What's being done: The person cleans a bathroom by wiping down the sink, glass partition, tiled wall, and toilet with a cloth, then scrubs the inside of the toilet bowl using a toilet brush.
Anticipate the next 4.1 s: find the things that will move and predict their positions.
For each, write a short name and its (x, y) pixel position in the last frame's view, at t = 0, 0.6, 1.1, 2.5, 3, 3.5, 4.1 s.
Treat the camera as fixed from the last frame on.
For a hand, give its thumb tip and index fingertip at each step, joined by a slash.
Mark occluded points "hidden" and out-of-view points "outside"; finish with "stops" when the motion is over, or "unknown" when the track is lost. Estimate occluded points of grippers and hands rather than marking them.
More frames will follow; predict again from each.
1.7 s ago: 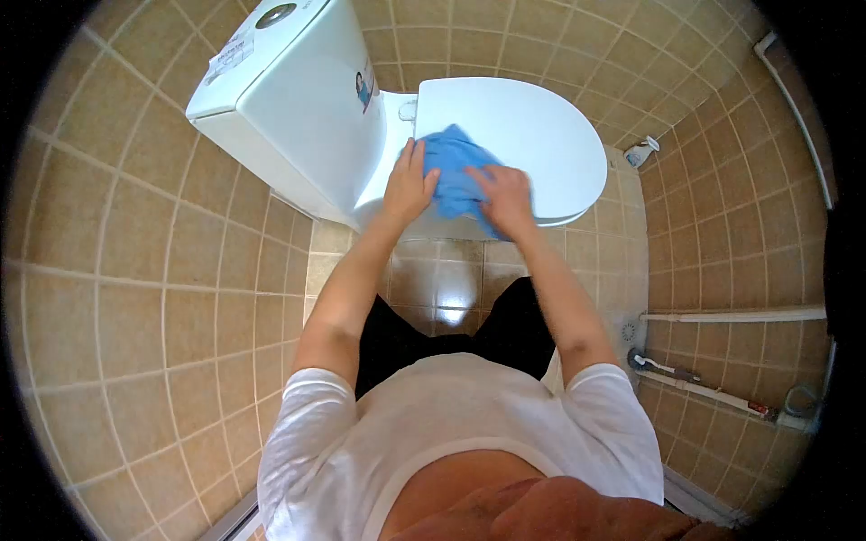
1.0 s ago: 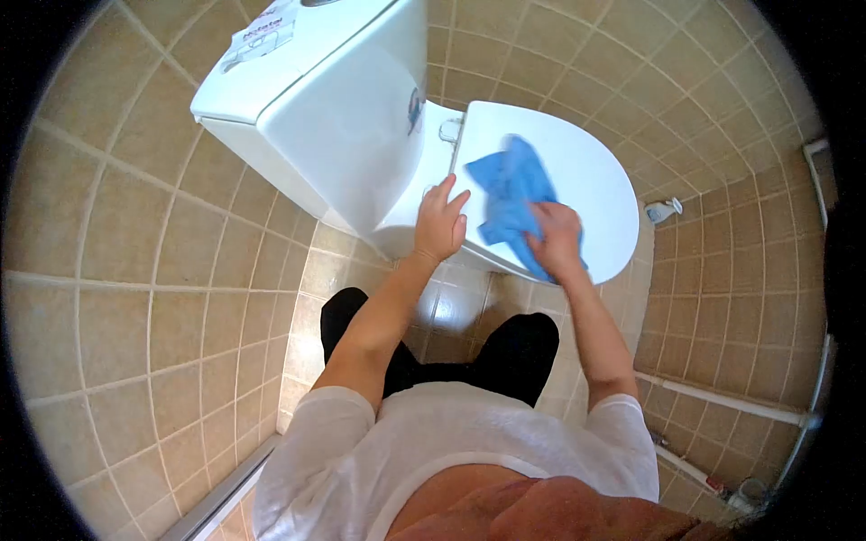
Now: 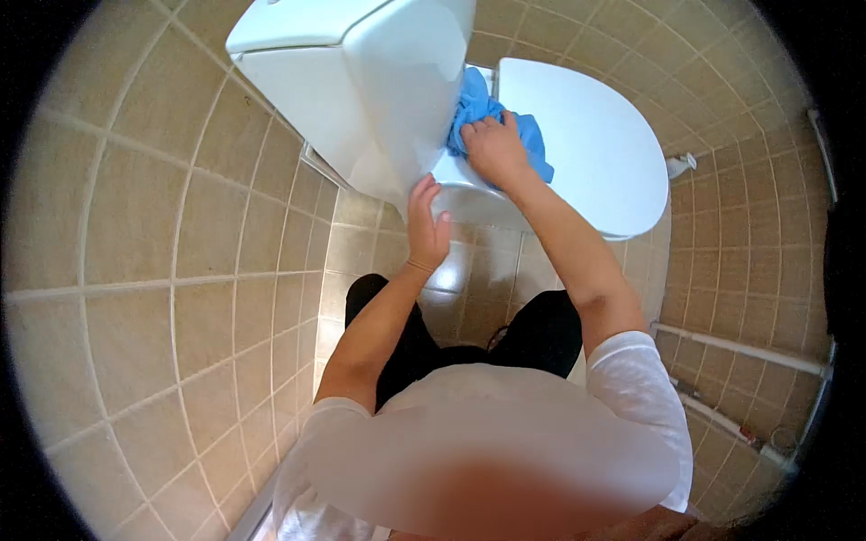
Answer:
blue cleaning cloth: (490, 119) (513, 206) (632, 275) (565, 246) (607, 245) (654, 185) (585, 83)
left hand: (446, 209)/(438, 183) (491, 161)/(488, 133) (492, 159)/(489, 135) (488, 165)/(486, 135) (475, 154)/(471, 130) (500, 140)/(468, 124) (510, 147)/(479, 127)
right hand: (474, 145)/(471, 138) (483, 223)/(479, 215) (632, 287)/(644, 283) (584, 247)/(585, 240) (611, 240)/(618, 238) (652, 192)/(651, 182) (587, 77)/(575, 76)

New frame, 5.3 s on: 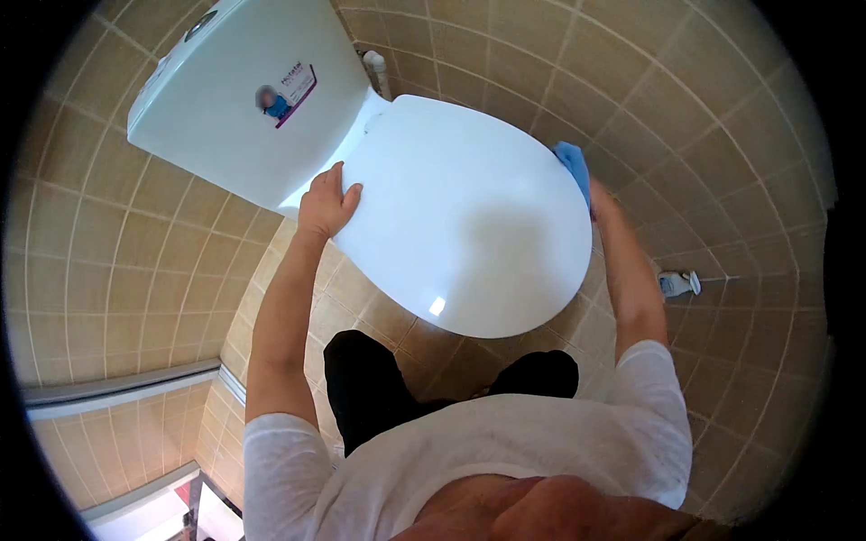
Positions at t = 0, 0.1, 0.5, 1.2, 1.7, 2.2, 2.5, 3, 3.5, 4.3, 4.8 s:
blue cleaning cloth: (572, 165) (591, 202) (528, 329) (519, 331) (517, 327) (513, 329) (528, 315) (572, 235) (512, 140) (457, 115) (660, 209)
white toilet lid: (463, 216) (463, 216) (463, 216) (461, 211) (461, 146) (278, 128) (259, 143) stops
left hand: (357, 188)/(338, 166) (358, 187)/(338, 164) (360, 188)/(342, 159) (453, 334)/(480, 283) (359, 295)/(355, 182) (175, 195)/(160, 128) (217, 224)/(169, 204) (378, 231)/(364, 193) (370, 234)/(360, 194) (367, 232)/(362, 198) (367, 232)/(365, 201)
right hand: (560, 154)/(546, 164) (578, 195)/(560, 199) (555, 315)/(540, 300) (531, 328)/(535, 308) (528, 325)/(532, 305) (525, 325)/(533, 306) (534, 310)/(549, 295) (572, 228)/(585, 221) (510, 136)/(530, 137) (452, 117)/(470, 108) (698, 165)/(690, 150)

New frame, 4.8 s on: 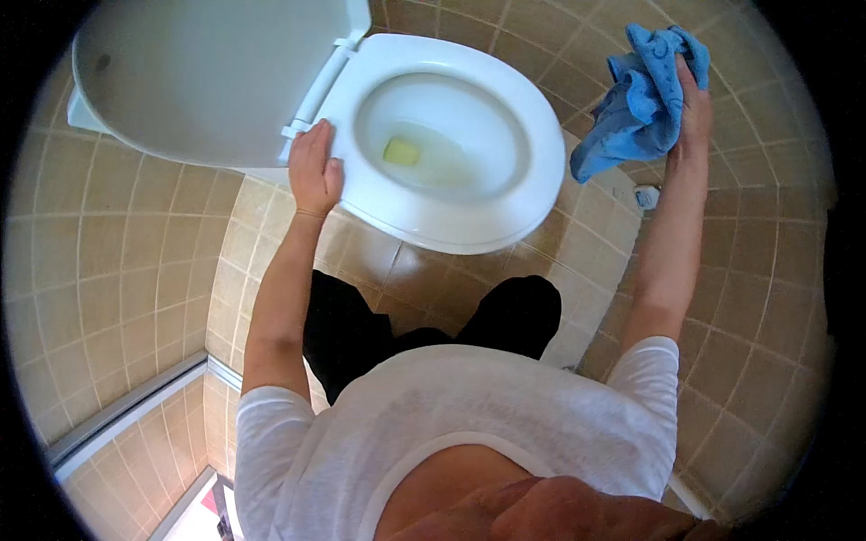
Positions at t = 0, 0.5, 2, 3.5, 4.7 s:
blue cleaning cloth: (641, 99) (674, 79) (544, 116) (422, 219) (309, 125)
right hand: (674, 55)/(663, 46) (718, 55)/(711, 11) (539, 140)/(552, 114) (422, 258)/(424, 234) (332, 129)/(341, 117)

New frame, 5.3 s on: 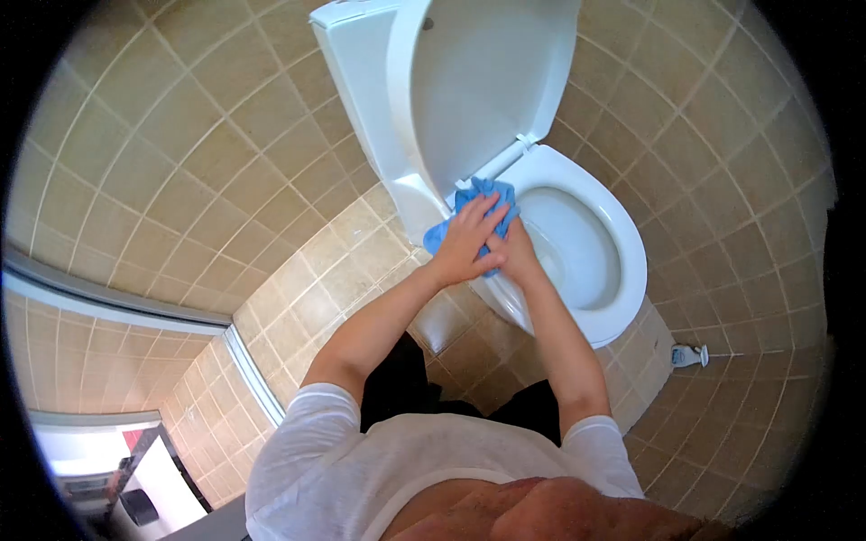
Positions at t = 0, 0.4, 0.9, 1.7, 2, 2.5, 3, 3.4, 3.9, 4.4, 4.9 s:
blue cleaning cloth: (476, 206) (430, 253) (323, 103) hidden hidden hidden (349, 11) (349, 8) (363, 1) stops
toilet brush with grey bristles: hidden hidden hidden outside outside (545, 540) (532, 539) (523, 540) (559, 504) (656, 431) (646, 302)
left hand: (505, 255)/(502, 203) (420, 272)/(423, 250) (297, 109)/(300, 92) (535, 131)/(537, 114) (556, 136)/(558, 121) (502, 75)/(503, 64) outside outside outside outside (494, 231)/(503, 202)
right hand: (480, 227)/(490, 204) (429, 275)/(425, 246) (496, 301)/(487, 284) (586, 476)/(592, 466) (534, 537)/(543, 536) outside outside outside outside (597, 489)/(596, 487) (649, 408)/(665, 384)

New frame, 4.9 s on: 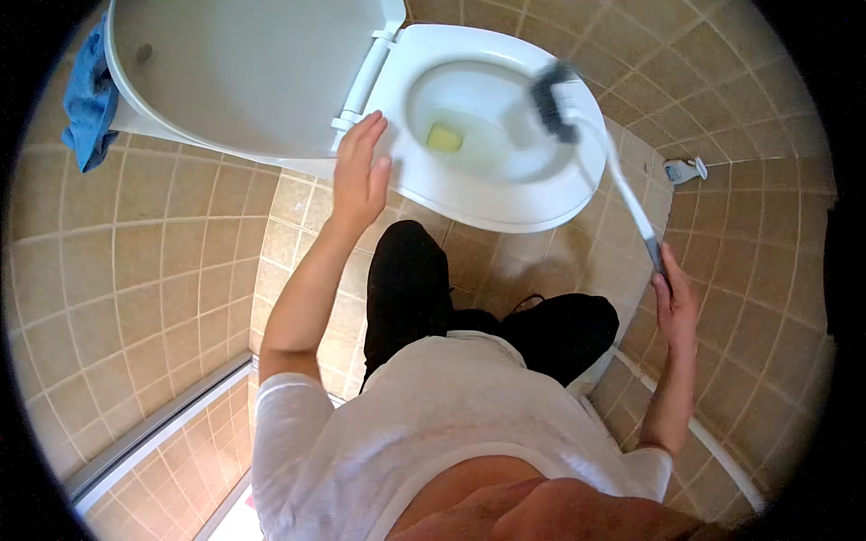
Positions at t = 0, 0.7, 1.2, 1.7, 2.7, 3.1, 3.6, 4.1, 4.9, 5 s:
toilet brush with grey bristles: (612, 169) (468, 124) (533, 137) (452, 126) (499, 140) (473, 142) (463, 137) (473, 138) (593, 195) (603, 175)
left hand: (395, 160)/(388, 123) (407, 138)/(397, 113) stops
right hand: (661, 272)/(670, 241) (503, 143)/(508, 147) (607, 152)/(592, 150) (470, 141)/(473, 140) (559, 146)/(547, 145) (531, 170)/(504, 152) (506, 182)/(495, 178) (499, 164)/(491, 153) (620, 233)/(609, 198) (625, 234)/(617, 194)

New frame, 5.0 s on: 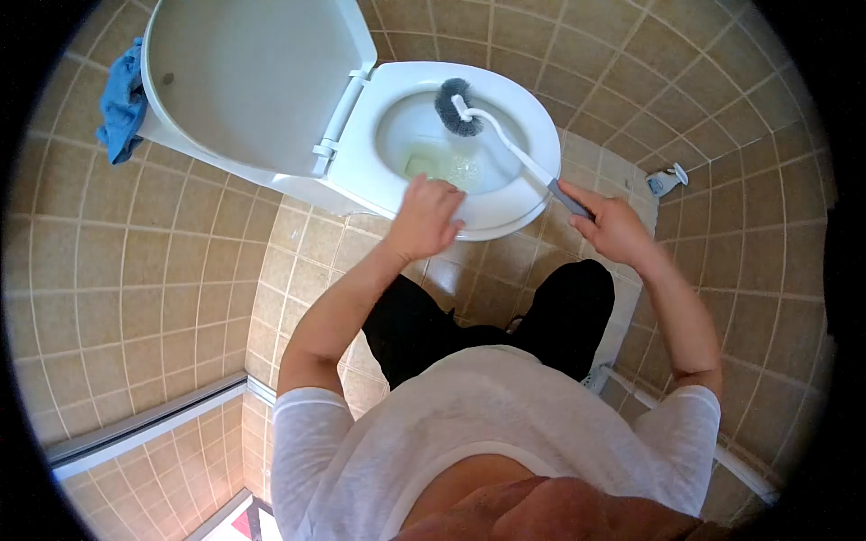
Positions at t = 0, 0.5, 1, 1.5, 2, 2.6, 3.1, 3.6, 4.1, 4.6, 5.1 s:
white toilet seat ring: (444, 145) (447, 142) (454, 120) (320, 77) (281, 108) (254, 109) stops
toilet brush with grey bristles: (516, 151) (535, 150) (601, 117) (619, 129) (521, 160) (494, 178) (440, 173) (431, 159) (436, 190) (414, 157) (413, 169)
left hand: (458, 225)/(461, 194) (478, 234)/(484, 191) (474, 218)/(476, 165) (257, 111)/(252, 76) (175, 106)/(161, 85) (378, 162)/(361, 135) (375, 160)/(359, 138) stops
right hand: (576, 224)/(563, 186) (594, 263)/(576, 230) (649, 247)/(605, 201) (662, 267)/(633, 224) (582, 237)/(574, 200) (568, 193)/(543, 180) (476, 187)/(464, 181) (453, 156)/(474, 161) (498, 219)/(482, 195) (435, 208)/(439, 185) (445, 225)/(444, 202)

